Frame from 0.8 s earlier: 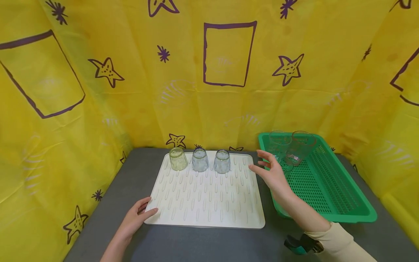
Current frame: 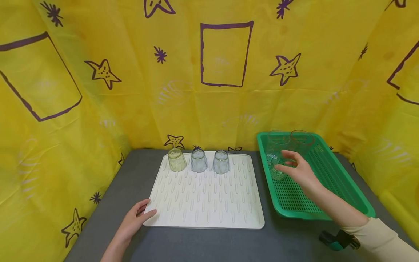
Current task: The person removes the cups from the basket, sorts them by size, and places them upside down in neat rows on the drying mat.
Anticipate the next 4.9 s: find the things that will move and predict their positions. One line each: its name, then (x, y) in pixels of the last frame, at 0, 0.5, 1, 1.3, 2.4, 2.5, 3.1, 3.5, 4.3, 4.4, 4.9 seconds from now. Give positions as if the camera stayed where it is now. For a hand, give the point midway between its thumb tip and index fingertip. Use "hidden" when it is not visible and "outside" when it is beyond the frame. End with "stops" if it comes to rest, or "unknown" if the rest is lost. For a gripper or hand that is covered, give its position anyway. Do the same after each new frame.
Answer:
small green glass: (280, 168) (280, 168) (280, 168) (280, 168) (280, 168) (280, 168) (281, 167) (283, 164) (288, 162) stops
right hand: (278, 158) (283, 157) (289, 154) (290, 154) (282, 162) (282, 163) (283, 164) (285, 160) (292, 156) stops

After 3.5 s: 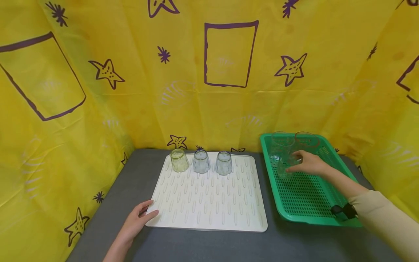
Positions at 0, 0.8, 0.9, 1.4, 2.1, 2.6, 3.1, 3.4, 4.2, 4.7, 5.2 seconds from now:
small green glass: (287, 167) (293, 164) (293, 164) (292, 164) (284, 169) (274, 175) (265, 180) (260, 183) (249, 192) (243, 197) (241, 200)
right hand: (289, 163) (296, 158) (297, 159) (296, 157) (289, 161) (278, 167) (266, 174) (261, 178) (249, 187) (243, 192) (239, 196)

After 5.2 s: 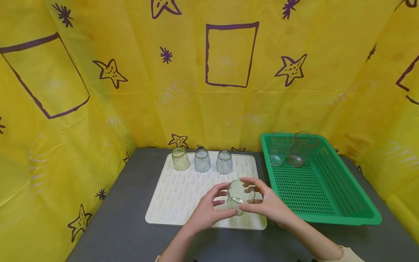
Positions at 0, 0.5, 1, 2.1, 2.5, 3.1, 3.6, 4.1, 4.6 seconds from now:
small green glass: (240, 197) (238, 198) (236, 197) (235, 194) (235, 195) (235, 202) (236, 205) (236, 202) (236, 197)
left hand: (232, 198) (236, 199) (235, 199) (229, 194) (229, 195) (226, 195) (227, 201) (225, 198) (221, 194)
right hand: (238, 193) (236, 195) (236, 194) (237, 199) (237, 199) (237, 205) (236, 208) (238, 202) (239, 200)

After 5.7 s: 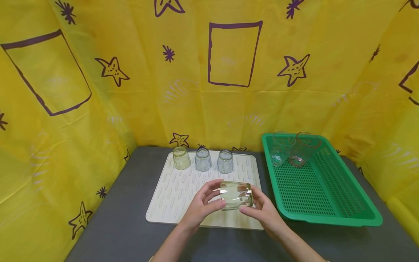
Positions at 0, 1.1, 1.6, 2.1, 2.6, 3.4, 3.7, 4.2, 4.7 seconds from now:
small green glass: (236, 196) (236, 186) (240, 178) (244, 171) (246, 166) stops
left hand: (221, 193) (173, 199) (157, 206) (156, 207) (157, 209) stops
right hand: (239, 196) (239, 185) (243, 176) (246, 169) (247, 164) stops

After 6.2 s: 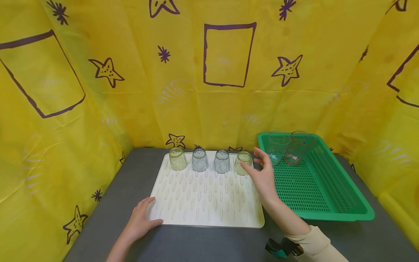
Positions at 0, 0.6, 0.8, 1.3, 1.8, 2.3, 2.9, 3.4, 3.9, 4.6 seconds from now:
right hand: (247, 156) (275, 143) (284, 140) (298, 133) (308, 133) (308, 137) (305, 139) (304, 139) (304, 139) (309, 141)

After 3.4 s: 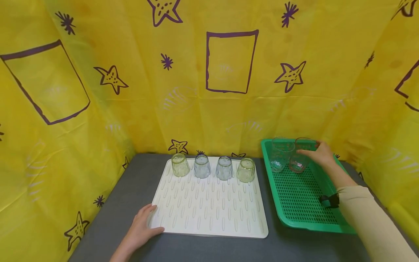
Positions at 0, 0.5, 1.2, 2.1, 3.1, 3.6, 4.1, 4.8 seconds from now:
tall pink glass: (302, 155) (303, 156) (307, 159) (307, 160) (294, 163) (283, 168) (272, 176) (260, 185)
left hand: (157, 220) (157, 220) (157, 220) (157, 219) (157, 220) (157, 219) (160, 217) (179, 208)
right hand: (309, 145) (309, 146) (313, 148) (315, 148) (304, 149) (292, 155) (277, 162) (263, 172)

